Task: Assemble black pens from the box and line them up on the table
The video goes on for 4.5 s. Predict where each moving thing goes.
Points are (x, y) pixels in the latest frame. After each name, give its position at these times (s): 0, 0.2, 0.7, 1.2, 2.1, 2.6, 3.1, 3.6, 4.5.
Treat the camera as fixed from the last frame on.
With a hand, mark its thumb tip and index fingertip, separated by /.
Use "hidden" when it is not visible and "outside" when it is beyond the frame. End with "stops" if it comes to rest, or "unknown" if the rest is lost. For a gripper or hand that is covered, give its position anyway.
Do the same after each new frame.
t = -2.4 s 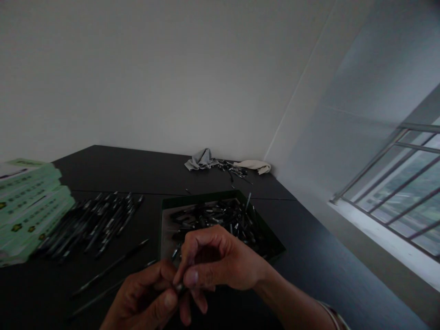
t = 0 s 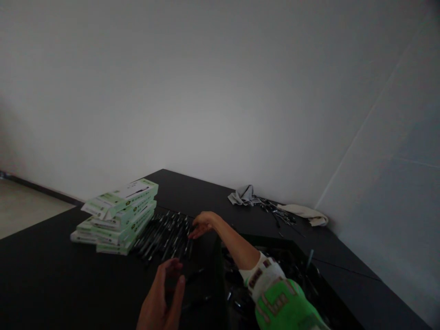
clear pen barrel with black grip: hidden hidden hidden hidden hidden (253, 262) (237, 248) (237, 252) (236, 254)
left hand: (184, 273)/(179, 264) (184, 276)/(181, 266) (208, 287)/(205, 271) (227, 280)/(224, 265) (266, 271)/(267, 272) (254, 259)/(254, 259) (242, 247)/(241, 253) (241, 254)/(241, 258) (240, 255)/(239, 258)

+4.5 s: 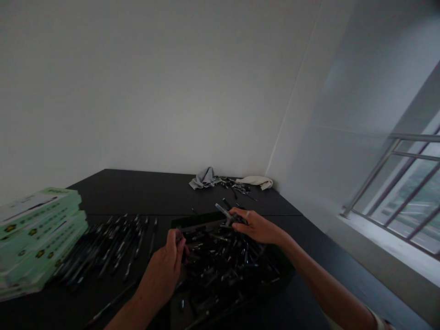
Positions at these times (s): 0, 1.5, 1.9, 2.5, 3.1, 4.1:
clear pen barrel with black grip: hidden hidden hidden hidden (219, 243) (225, 297)
left hand: (184, 239)/(185, 242) (214, 268)/(214, 243) (225, 250)/(223, 256) (198, 244)/(204, 235) (200, 244)/(210, 241) (216, 290)/(232, 276)
right hand: (233, 226)/(229, 223) (219, 207)/(218, 214) unknown

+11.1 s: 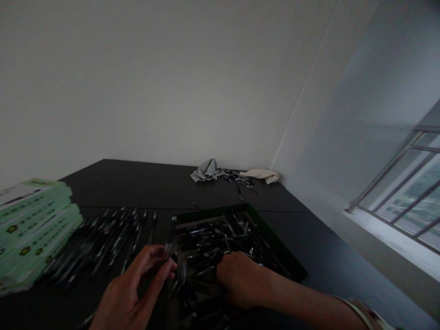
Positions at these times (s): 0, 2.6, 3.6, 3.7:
clear pen barrel with black grip: (170, 239) (199, 284) (195, 281) (192, 285)
left hand: (169, 263)/(168, 255) (189, 302)/(195, 292) (182, 321)/(198, 304) (179, 317)/(198, 286)
right hand: (229, 292)/(225, 284) (257, 246)/(249, 257) (207, 251)/(196, 254) (202, 262)/(191, 265)

